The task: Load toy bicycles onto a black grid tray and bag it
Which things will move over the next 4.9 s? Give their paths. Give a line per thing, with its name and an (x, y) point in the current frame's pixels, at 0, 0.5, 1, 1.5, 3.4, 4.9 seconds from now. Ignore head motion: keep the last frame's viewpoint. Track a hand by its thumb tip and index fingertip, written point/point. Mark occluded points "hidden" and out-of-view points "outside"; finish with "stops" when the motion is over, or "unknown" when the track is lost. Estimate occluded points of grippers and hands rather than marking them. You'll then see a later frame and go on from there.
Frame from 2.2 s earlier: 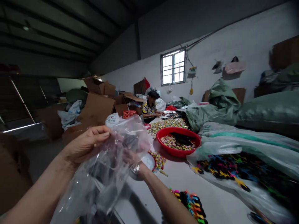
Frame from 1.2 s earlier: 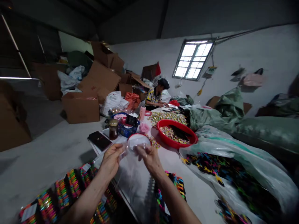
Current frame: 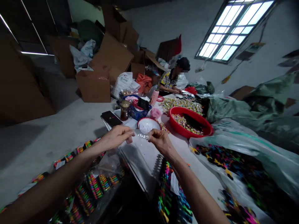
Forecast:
clear plastic bag: (133, 152) (129, 176) (122, 181) (176, 128) (166, 190) (244, 201)
grid tray filled with toy bicycles: (174, 194) (174, 194) (174, 194) (174, 194) (167, 214) outside
left hand: (134, 132)/(134, 136) (144, 148)/(140, 136) (129, 146)/(134, 138) (169, 124)/(169, 125) (155, 179)/(152, 181) (224, 138)/(211, 141)
right hand: (145, 134)/(150, 140) (134, 152)/(142, 152) (137, 156)/(136, 156) (192, 129)/(191, 130) (186, 204)/(182, 208) outside

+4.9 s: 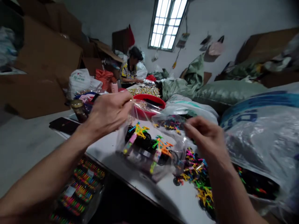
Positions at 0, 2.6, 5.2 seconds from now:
right hand: (185, 126)/(188, 132) (163, 206)/(156, 197) (215, 185)/(213, 179)

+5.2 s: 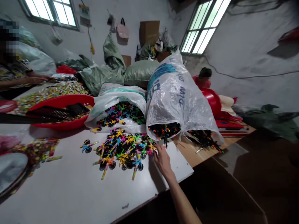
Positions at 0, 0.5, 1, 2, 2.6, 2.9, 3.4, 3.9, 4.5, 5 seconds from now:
black grid tray: hidden (95, 215) (109, 199) (121, 192) (111, 207) (116, 207) (112, 208) (116, 195) (118, 196) (116, 198)
yellow toy bicycle: hidden hidden hidden (63, 215) outside stops
blue toy bicycle: hidden hidden hidden hidden hidden hidden (67, 208) outside outside outside
right hand: (157, 149)/(154, 145) (152, 148)/(151, 146) (147, 146)/(147, 148) (95, 196)/(92, 199) (117, 159)/(119, 149) (105, 148)/(103, 147) (109, 181)/(104, 183) (100, 199)/(100, 198) outside (136, 163)/(139, 164)

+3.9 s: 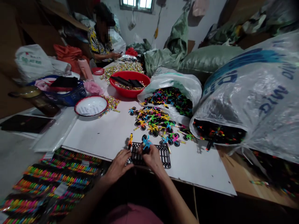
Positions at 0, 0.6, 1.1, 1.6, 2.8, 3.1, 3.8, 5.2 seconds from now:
black grid tray: (149, 156) (150, 158) (148, 157) (150, 160) (149, 166) (147, 168) (144, 156) (145, 152)
blue toy bicycle: (146, 144) (131, 160) (134, 162) stops
blue toy bicycle: (166, 141) (166, 141) (168, 142) (144, 145) (132, 149) (128, 141) stops
left hand: (132, 165)/(133, 156) (126, 163)/(132, 160) (127, 162)/(129, 161) (130, 164)/(131, 165) (132, 157)/(136, 156) (129, 160)/(135, 157) (128, 146)/(131, 144) (128, 163)/(130, 163)
right hand: (140, 149)/(140, 148) (132, 168)/(128, 165) (170, 145)/(172, 147) (144, 150)/(145, 152) (138, 147)/(134, 144) (136, 136)/(134, 137) (150, 122)/(151, 122) (128, 163)/(125, 163)

